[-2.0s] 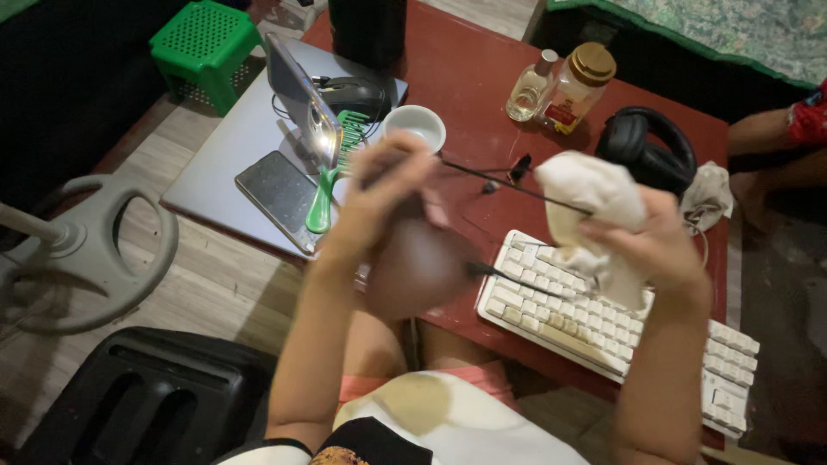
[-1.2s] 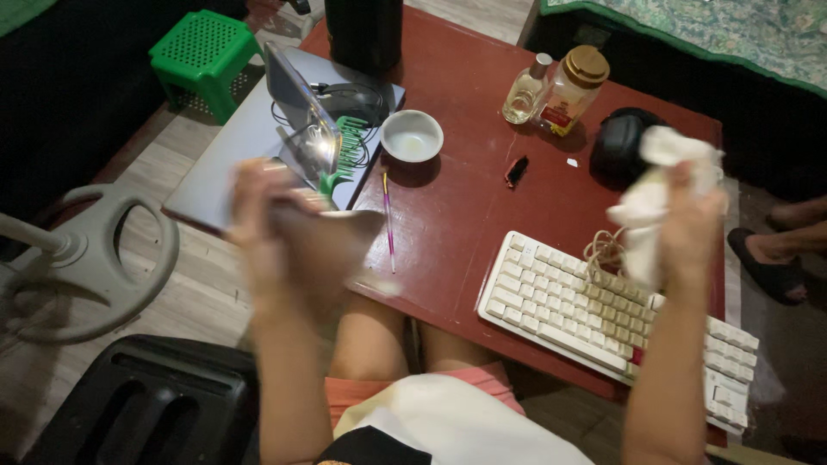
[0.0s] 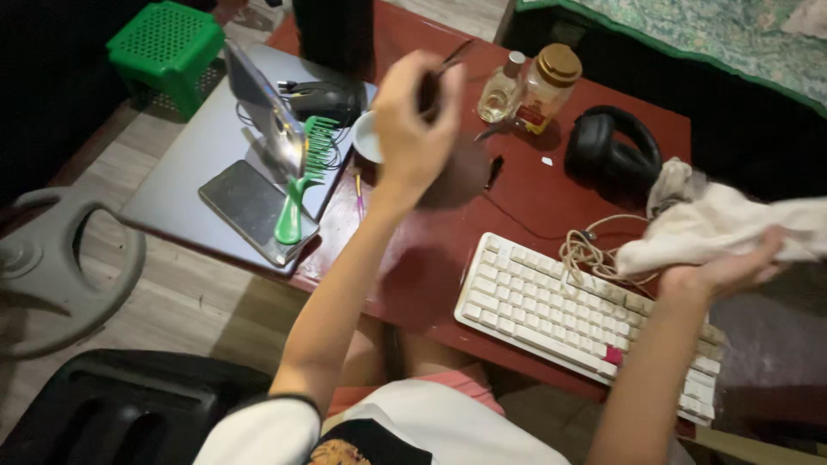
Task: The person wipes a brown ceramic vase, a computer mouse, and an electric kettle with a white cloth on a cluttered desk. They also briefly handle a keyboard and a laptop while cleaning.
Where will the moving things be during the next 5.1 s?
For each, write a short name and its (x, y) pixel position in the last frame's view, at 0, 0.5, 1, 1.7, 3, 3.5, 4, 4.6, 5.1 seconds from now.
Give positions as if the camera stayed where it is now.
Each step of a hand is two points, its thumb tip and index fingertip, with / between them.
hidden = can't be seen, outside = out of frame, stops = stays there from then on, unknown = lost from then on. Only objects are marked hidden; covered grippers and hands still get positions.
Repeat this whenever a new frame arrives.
brown vase-shaped diffuser top with cord: (446, 145) (497, 109) (517, 127) (488, 139) stops
brown diffuser base bowl with white interior: (370, 136) (370, 136) (370, 136) (370, 136) (438, 198) (433, 192) (441, 193) (438, 165) (465, 199)
white cloth: (717, 230) (686, 252) (644, 240) (539, 247) (452, 147) (466, 176) (456, 155) (453, 256) (502, 272)
left hand: (454, 78)/(439, 77) (524, 105)/(511, 80) (503, 160)/(507, 102) (424, 169)/(366, 115) (431, 199)/(435, 174) (456, 217)/(406, 156) (448, 216)/(426, 161) (470, 199)/(402, 135) (439, 175)/(437, 135)
right hand: (776, 238)/(787, 237) (724, 240)/(743, 224) (673, 222)/(686, 204) (574, 219)/(560, 203) (474, 159)/(454, 153) (486, 166)/(462, 152) (479, 162)/(463, 143) (477, 160)/(443, 148) (480, 200)/(472, 191)

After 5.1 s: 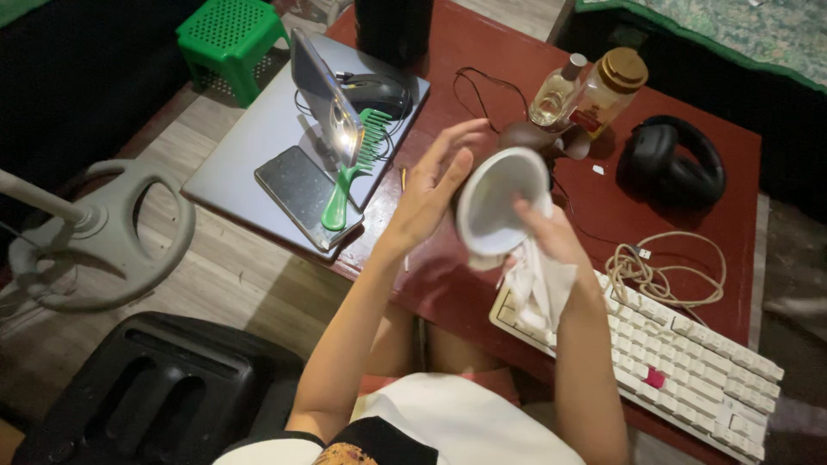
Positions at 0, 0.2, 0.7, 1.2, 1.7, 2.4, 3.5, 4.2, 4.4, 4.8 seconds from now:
brown vase-shaped diffuser top with cord: (538, 142) (538, 142) (538, 142) (538, 142) (538, 142) (527, 131) (483, 218) (496, 215) (522, 205) (533, 197)
brown diffuser base bowl with white interior: (504, 201) (502, 210) (497, 172) (475, 166) (456, 174) (455, 188) (455, 215) (462, 227) (466, 215) (480, 219)
white cloth: (536, 278) (542, 284) (577, 156) (521, 185) (560, 217) (621, 238) stops
left hand: (485, 174)/(483, 134) (493, 203)/(503, 150) (469, 170)/(457, 149) (496, 191)/(436, 148) (451, 200)/(439, 156) (400, 176)/(452, 173) (435, 190)/(456, 179) (445, 184)/(489, 214) (463, 205)/(466, 185) (486, 212)/(488, 183)
right hand: (519, 203)/(509, 194) (518, 205)/(505, 200) (559, 182)/(552, 140) (503, 188)/(519, 166) (581, 178)/(554, 201) (540, 130)/(568, 121) (555, 195)/(573, 178) (537, 225)/(586, 158) (562, 186)/(600, 173) (566, 185)/(559, 168)

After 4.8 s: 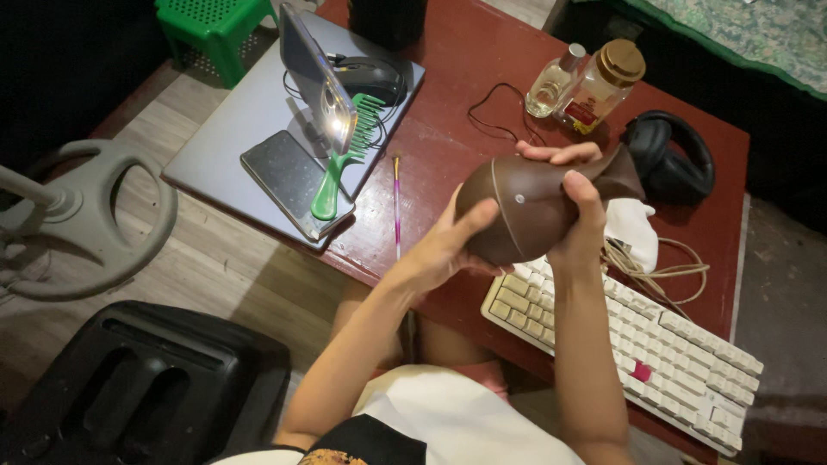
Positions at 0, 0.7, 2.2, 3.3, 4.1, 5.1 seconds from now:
brown vase-shaped diffuser top with cord: (545, 200) (515, 204) (480, 100) (491, 84) stops
brown diffuser base bowl with white interior: (479, 214) (480, 233) (476, 138) (483, 119) stops
blue phone with flashlight on: (317, 79) (317, 79) (317, 79) (303, 77) (390, 22) (747, 168)
left hand: (486, 207)/(487, 177) (502, 261)/(476, 178) (478, 144)/(456, 84) (358, 190)/(350, 182) (329, 190)/(300, 167) (468, 183)/(468, 165)
right hand: (568, 183)/(562, 165) (490, 206)/(516, 181) unknown

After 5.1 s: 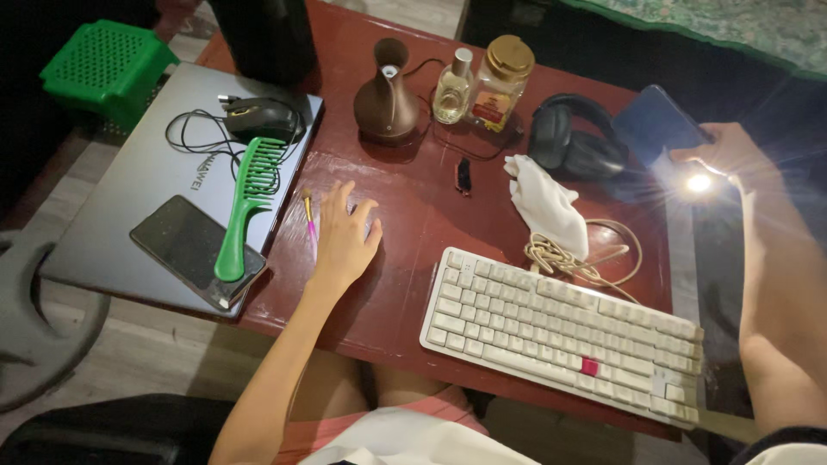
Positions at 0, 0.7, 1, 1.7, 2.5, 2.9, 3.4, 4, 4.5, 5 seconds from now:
white cloth: (548, 207) (548, 207) (548, 207) (548, 207) (548, 207) (548, 207) (548, 207) (546, 173) (420, 197) (373, 186)
blue phone with flashlight on: (665, 136) (664, 130) (655, 133) (622, 143) stops
green comb: (248, 204) (248, 204) (264, 197) (342, 175) (337, 113) stops
black wired mouse: (262, 119) (262, 119) (262, 119) (262, 119) (246, 142) (380, 144) (368, 239) (379, 232) (381, 221) (387, 235)
thin pink brush: (311, 222) (311, 222) (311, 222) (311, 222) (308, 260) (268, 232) (240, 179) stops
left hand: (376, 223)/(372, 205) (324, 216)/(317, 200) (257, 241)/(230, 235) (281, 259)/(258, 240) (300, 272)/(274, 274) (266, 235)/(247, 235) (261, 194)/(230, 181) (400, 234)/(328, 207) (382, 225)/(361, 198) (346, 220)/(353, 202)
right hand: (672, 156)/(680, 146) (649, 130)/(663, 120) unknown

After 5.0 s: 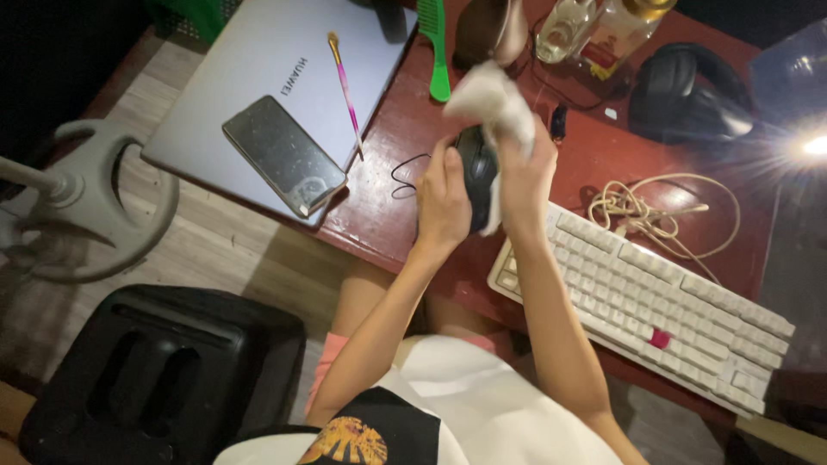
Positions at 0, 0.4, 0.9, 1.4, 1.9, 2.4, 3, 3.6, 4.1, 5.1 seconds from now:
white cloth: (492, 116) (526, 105) (514, 148) (453, 171) (474, 166) (501, 165) (509, 153) (513, 128) (494, 135) (529, 116)
black wired mouse: (476, 178) (479, 170) (469, 162) (459, 131) (452, 218) (456, 180) (462, 179) (471, 203) (469, 201) (466, 197)
left hand: (447, 153)/(451, 136) (449, 145)/(459, 136) (480, 157)/(471, 140) (445, 153)/(465, 139) (457, 172)/(473, 159) (422, 150)/(454, 141) (436, 152)/(443, 156) (456, 170)/(479, 161) (447, 163)/(475, 154) (441, 165)/(477, 166)
right hand: (489, 141)/(495, 108) (514, 137)/(507, 128) (507, 169)/(495, 155) (456, 171)/(487, 131) (474, 181)/(487, 159) (480, 174)/(490, 155) (495, 155)/(500, 142) (494, 156)/(491, 144) (472, 172)/(483, 150) (506, 141)/(505, 130)

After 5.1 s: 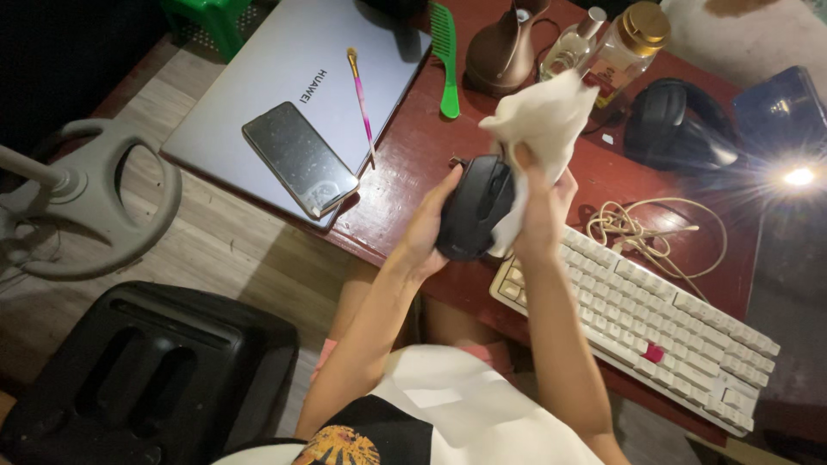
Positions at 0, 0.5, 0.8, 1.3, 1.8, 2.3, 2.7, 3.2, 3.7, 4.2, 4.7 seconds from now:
white cloth: (541, 129) (543, 148) (439, 186) (530, 190) (541, 134) (527, 162) (525, 187) (523, 194) (434, 203) (461, 192) (507, 187)
black wired mouse: (474, 207) (476, 213) (442, 154) (473, 203) (475, 213) (468, 182) (446, 171) (455, 165) (434, 149) (451, 160) (467, 214)
left hand: (457, 171)/(490, 174) (457, 174)/(481, 178) (433, 163)/(457, 167) (450, 173)/(479, 173) (472, 180)/(488, 187) (430, 155)/(451, 153) (409, 169)/(407, 159) (413, 167)/(425, 155) (433, 160)/(467, 150) (471, 172)/(480, 155) (489, 172)/(483, 189)
right hand: (518, 152)/(517, 142) (512, 160)/(515, 150) (443, 216)/(460, 184) (554, 165)/(534, 156) (516, 145)/(523, 138) (509, 171)/(504, 165) (493, 194)/(505, 180) (502, 193)/(495, 180) (437, 226)/(447, 187) (473, 193)/(488, 152) (512, 159)/(508, 158)

